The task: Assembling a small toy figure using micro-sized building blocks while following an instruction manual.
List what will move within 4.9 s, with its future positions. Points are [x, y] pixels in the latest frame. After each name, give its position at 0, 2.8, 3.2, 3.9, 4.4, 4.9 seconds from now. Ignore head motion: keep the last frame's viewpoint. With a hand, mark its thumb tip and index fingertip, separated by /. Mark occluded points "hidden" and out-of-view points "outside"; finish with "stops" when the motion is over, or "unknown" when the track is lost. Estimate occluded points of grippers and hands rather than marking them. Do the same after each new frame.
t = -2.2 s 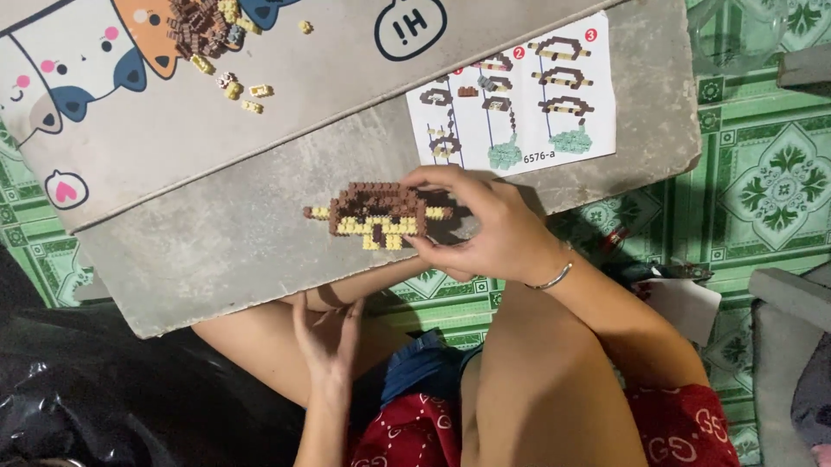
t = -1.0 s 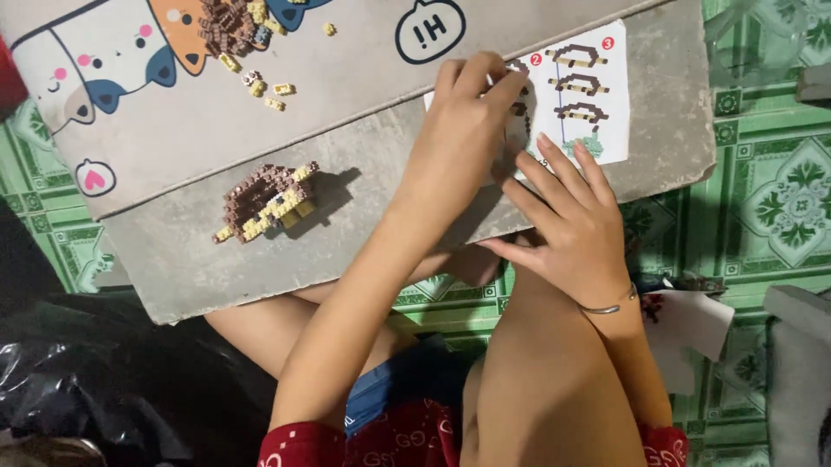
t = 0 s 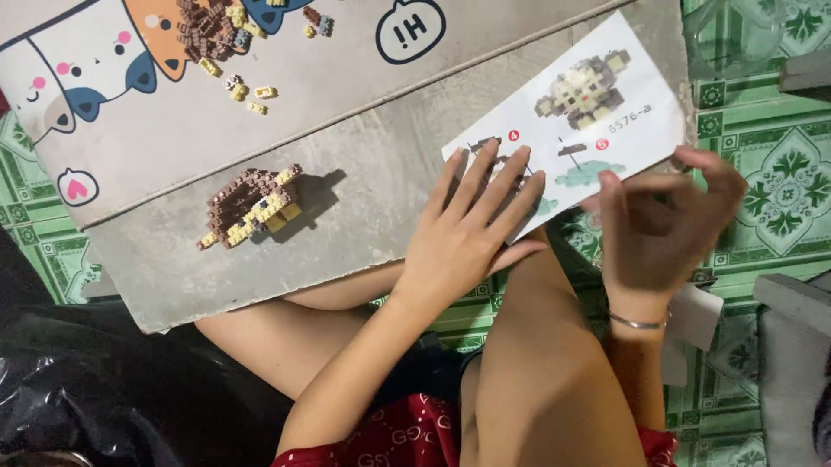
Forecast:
paper instruction sheet: [565, 127] [497, 105] stops
left hand: [554, 245]/[544, 176] [233, 226]/[187, 219] [270, 250]/[272, 239] [396, 194]/[386, 177] [401, 203]/[395, 174] [364, 81]/[362, 89]

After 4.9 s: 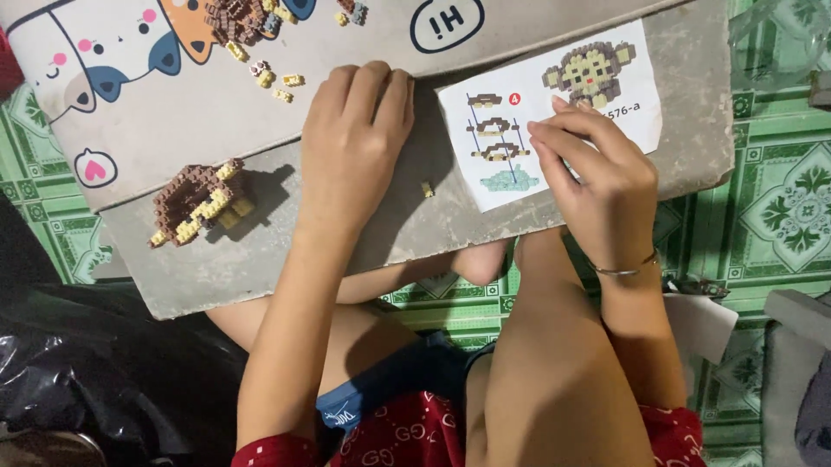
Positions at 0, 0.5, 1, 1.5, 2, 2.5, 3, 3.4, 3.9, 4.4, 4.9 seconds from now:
small yellow brick: hidden hidden [534, 136] [438, 183] [429, 187] [429, 187] [429, 188] stops
small yellow brick: [292, 80] [292, 80] [292, 80] [292, 80] [292, 80] [292, 80] [292, 80] [292, 80] [292, 80] [427, 109] [562, 138]
left hand: [399, 75]/[396, 83] [430, 203]/[420, 168] [427, 202]/[423, 171] [418, 199]/[421, 180] [417, 199]/[420, 180] [418, 199]/[421, 181] [419, 199]/[420, 182] [418, 200]/[421, 182] [421, 203]/[418, 187] [428, 204]/[413, 190] [422, 201]/[426, 185]
right hand: [541, 133]/[533, 128] [533, 128]/[539, 126] [547, 143]/[538, 123] [445, 180]/[441, 174] [435, 186]/[431, 176] [435, 184]/[431, 175] [435, 186]/[431, 176] [437, 182]/[442, 186] [300, 87]/[295, 61] [561, 83]/[553, 86] [567, 146]/[559, 112]

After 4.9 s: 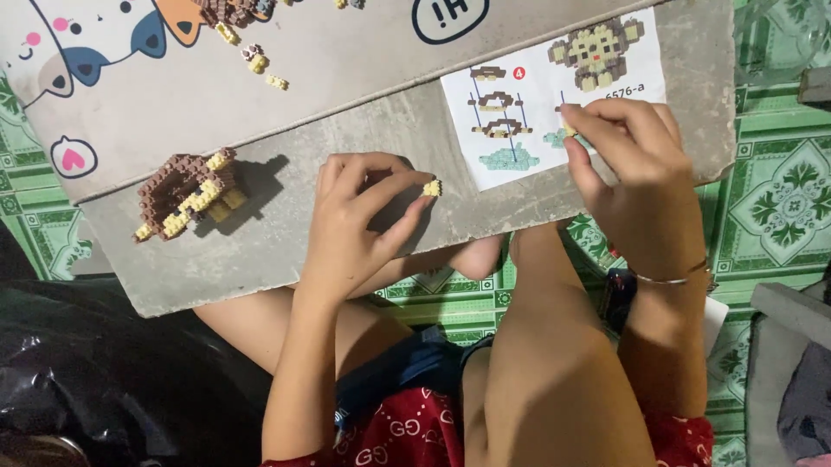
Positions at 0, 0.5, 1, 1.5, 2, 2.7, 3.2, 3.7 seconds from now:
small yellow brick: [569, 131] [556, 132] [444, 187] stops
right hand: [573, 139]/[567, 104] [558, 144]/[555, 121] [450, 190]/[444, 179] stops

